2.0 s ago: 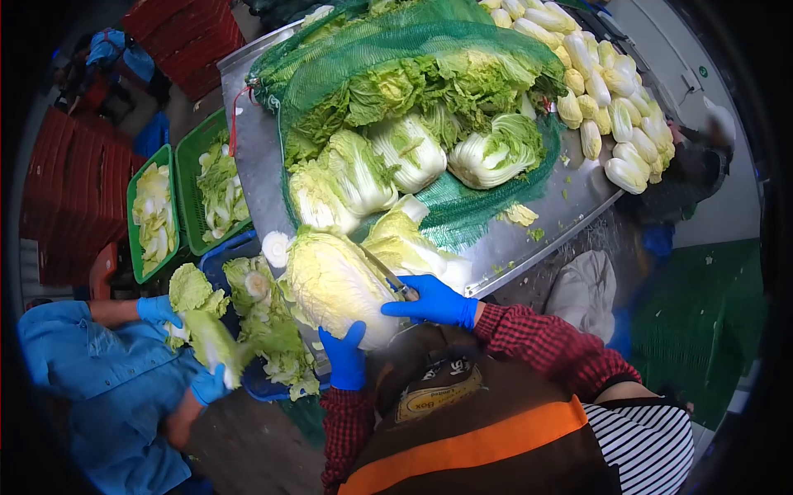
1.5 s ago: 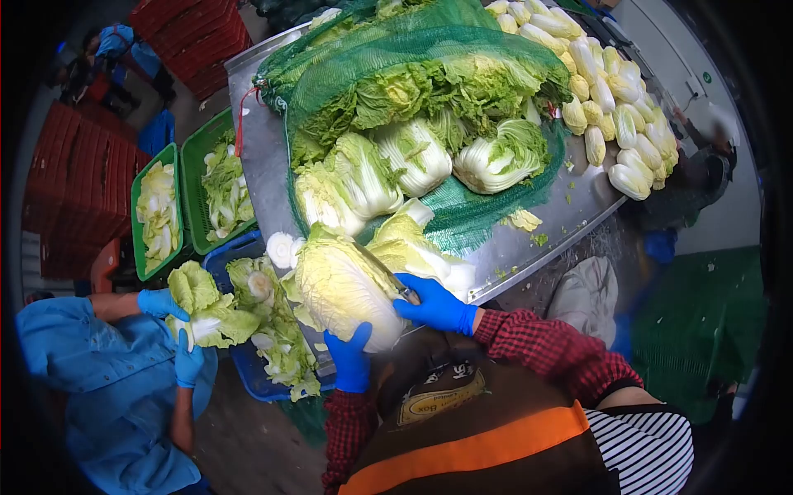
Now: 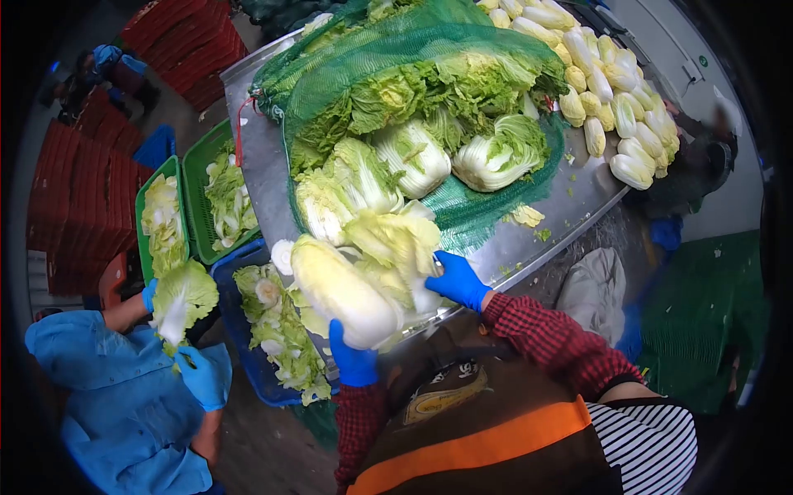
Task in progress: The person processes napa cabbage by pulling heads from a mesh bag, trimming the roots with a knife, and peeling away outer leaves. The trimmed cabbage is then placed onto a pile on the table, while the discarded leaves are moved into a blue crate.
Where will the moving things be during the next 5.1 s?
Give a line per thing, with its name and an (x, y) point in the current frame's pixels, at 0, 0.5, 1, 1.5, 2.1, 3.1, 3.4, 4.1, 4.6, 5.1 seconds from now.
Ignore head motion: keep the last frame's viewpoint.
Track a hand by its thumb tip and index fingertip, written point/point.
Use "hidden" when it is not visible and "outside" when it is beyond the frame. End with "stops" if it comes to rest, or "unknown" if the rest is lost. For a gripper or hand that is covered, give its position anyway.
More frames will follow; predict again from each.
curved trimming knife: hidden (410, 281) (430, 234) (415, 278) hidden (416, 242) (411, 249) (389, 256) (488, 200) (634, 157)
pale yellow napa cabbage: (344, 292) (359, 270) (383, 291) (364, 272) (356, 283) (369, 259) (371, 263) (351, 287) (395, 231) (634, 126)
bunch of pale yellow cabbage leaves: (399, 251) (412, 240) (403, 239) (420, 244) (413, 239) (432, 240) stops
left hand: (332, 320)/(339, 300) (381, 317)/(348, 278) (379, 325)/(379, 304) (382, 304)/(363, 279) (360, 321)/(358, 289) (371, 297)/(360, 266) (373, 306)/(362, 276) (369, 316)/(348, 295) (407, 266)/(382, 243) (568, 167)/(563, 164)
right hand: (425, 280)/(429, 259) (396, 303)/(394, 294) (424, 257)/(429, 260) (405, 297)/(413, 275) (434, 271)/(447, 255) (400, 287)/(406, 267) (400, 293)/(404, 279) (402, 284)/(402, 269) (484, 237)/(474, 242) (640, 144)/(632, 146)

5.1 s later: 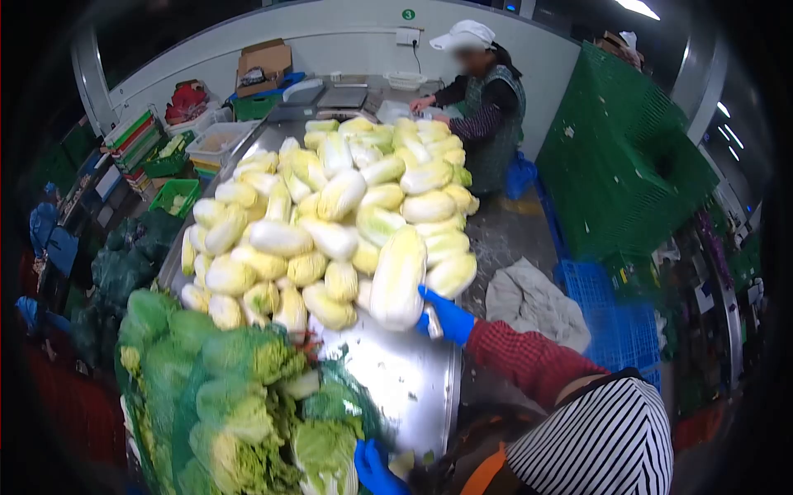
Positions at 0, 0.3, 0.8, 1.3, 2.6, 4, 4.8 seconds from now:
curved trimming knife: (430, 317) (405, 322) (361, 330) (318, 336) hidden hidden outside
pale yellow napa cabbage: (398, 277) (378, 168) hidden hidden hidden hidden hidden
round green napa cabbage: (327, 458) (327, 458) (327, 458) (327, 458) (335, 470) outside outside
left hand: (377, 453)/(372, 445) (370, 426)/(363, 423) (362, 453)/(355, 455) outside outside/(370, 486) unknown
right hand: (423, 287)/(416, 308) (400, 159)/(401, 167) (376, 145)/(369, 146) (339, 359)/(335, 359) (336, 474)/(317, 452) outside outside

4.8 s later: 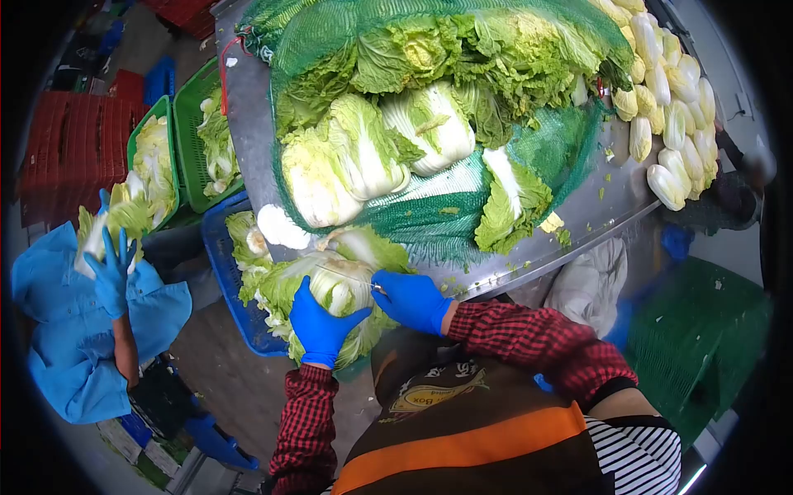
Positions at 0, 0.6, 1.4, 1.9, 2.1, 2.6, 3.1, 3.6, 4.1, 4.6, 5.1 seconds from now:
curved trimming knife: (353, 277) (355, 273) (364, 258) (280, 241) (241, 232) (356, 246) (376, 266) (378, 279) (369, 270) (386, 267) (377, 246)
round green napa cabbage: (335, 297) (341, 300) (335, 305) (332, 337) (303, 336) (340, 294) (335, 292) (346, 295) (352, 296) (340, 297) (356, 296)
cabbage root end: (343, 266) (347, 264) (364, 235) (298, 241) hidden hidden hidden hidden hidden hidden hidden
left hand: (366, 311)/(308, 279) (367, 312)/(310, 281) (320, 312)/(313, 278) (296, 331)/(299, 318) (269, 338)/(277, 322) (328, 292)/(280, 255) (353, 310)/(316, 265) (367, 312)/(332, 270) (369, 311)/(331, 271) (347, 304)/(323, 272) (358, 331)/(331, 286)
right hand: (376, 294)/(381, 287) (386, 285)/(386, 276) (381, 296)/(387, 246) (291, 284)/(292, 266) (255, 254)/(259, 229) (360, 274)/(368, 258) (392, 282)/(392, 273) (393, 291)/(399, 287) (398, 283)/(396, 278) (423, 278)/(423, 274) (379, 278)/(385, 289)

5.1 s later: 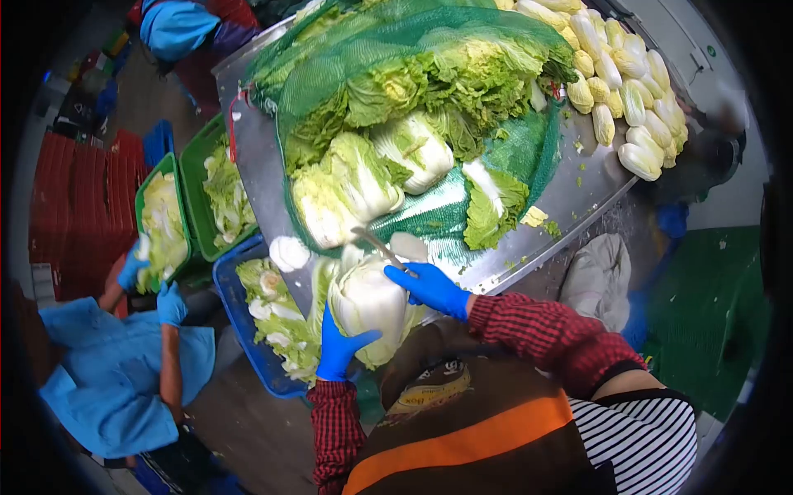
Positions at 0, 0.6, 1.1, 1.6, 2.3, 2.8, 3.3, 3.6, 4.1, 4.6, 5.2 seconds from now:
curved trimming knife: (383, 251) (386, 261) (405, 245) (425, 243) (427, 211) (404, 209) (463, 182) (570, 119) (655, 70) (616, 43) (595, 77)
round green napa cabbage: (369, 307) (382, 314) (394, 293) (367, 330) (287, 245) (354, 232) (317, 229) (535, 129) (644, 51) (593, 32) hidden
bunch of white and yellow cabbage leaves: hidden hidden (354, 285) (405, 278) (376, 290) (413, 289) stops
left hand: (375, 329)/(346, 292) (351, 304)/(339, 291) (427, 326)/(420, 301) (356, 342)/(347, 300) (245, 273)/(267, 249) (322, 272)/(348, 245) (302, 284)/(312, 247) (522, 137)/(508, 136) (622, 106)/(615, 109) (586, 115)/(580, 118) (514, 184)/(511, 184)
right hand: (388, 276)/(396, 293) (376, 279)/(385, 267) (397, 281)/(411, 256) (420, 276)/(435, 256) (417, 248)/(428, 233) (394, 255)/(398, 233) (455, 225)/(445, 222) (569, 143)/(558, 148) (650, 64)/(647, 66) (599, 37)/(596, 36) (586, 82)/(578, 84)

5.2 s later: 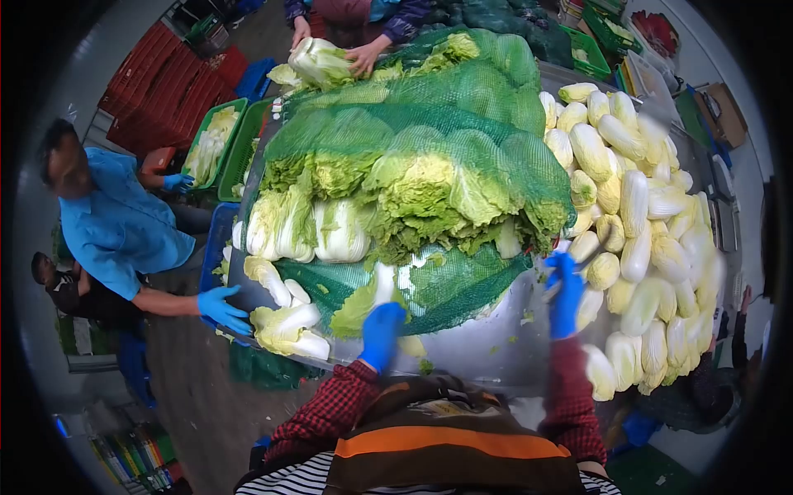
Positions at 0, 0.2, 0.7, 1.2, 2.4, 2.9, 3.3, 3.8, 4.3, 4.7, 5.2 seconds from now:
curved trimming knife: (582, 260) (471, 269) (424, 283) hidden hidden (265, 282) (248, 284) (238, 288) (255, 292) stops
green and white napa cabbage: (342, 228) (342, 228) (342, 228) (337, 228) (263, 278) (208, 303) (214, 294) (226, 290) (227, 291) (228, 293) (219, 294)
left hand: (394, 309)/(398, 306) (338, 289)/(335, 284) (278, 311)/(275, 306) (310, 241)/(327, 242) (272, 310)/(263, 268) (233, 309)/(214, 282) (236, 310)/(218, 277) (240, 310)/(222, 278) (241, 310)/(224, 278) (240, 311)/(224, 278) (214, 282)/(226, 277)
right hand: (563, 260)/(554, 256) (450, 278)/(442, 278) (399, 281)/(397, 280) (367, 244)/(364, 247) (310, 263)/(312, 261) (260, 299)/(269, 297) (247, 301)/(254, 294) (244, 302)/(249, 301) (262, 307)/(265, 304) (275, 303)/(279, 299) (254, 306)/(260, 311)

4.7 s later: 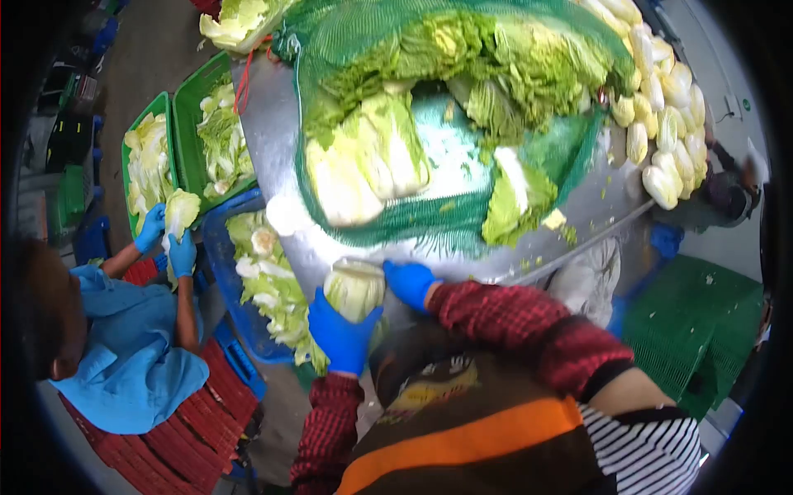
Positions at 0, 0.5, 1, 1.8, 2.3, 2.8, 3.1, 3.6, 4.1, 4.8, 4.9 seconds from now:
curved trimming knife: (365, 271) (375, 271) (306, 219) (405, 249) (394, 268) (435, 214) (442, 215) (457, 218) (451, 229) (464, 247) (479, 246)
green and white napa cabbage: (351, 301) (319, 314) (299, 295) (357, 319) (385, 317) (406, 276) (413, 293) (398, 280) (419, 281) (418, 251) (420, 251)
left hand: (376, 310)/(320, 287) (300, 305)/(304, 288) (291, 318)/(275, 294) (327, 342)/(318, 316) (372, 316)/(346, 300) (391, 310)/(373, 267) (404, 321)/(397, 252) (391, 280)/(369, 255) (431, 246)/(403, 218) (426, 284)/(396, 228) (423, 282)/(396, 227)
right hand: (392, 271)/(392, 264) (387, 291)/(391, 291) (304, 243)/(320, 249) (386, 265)/(398, 242) (391, 308)/(396, 274) (433, 241)/(427, 240) (427, 238)/(421, 239) (449, 242)/(456, 238) (440, 264)/(443, 246) (455, 261)/(459, 243) (467, 254)/(474, 236)

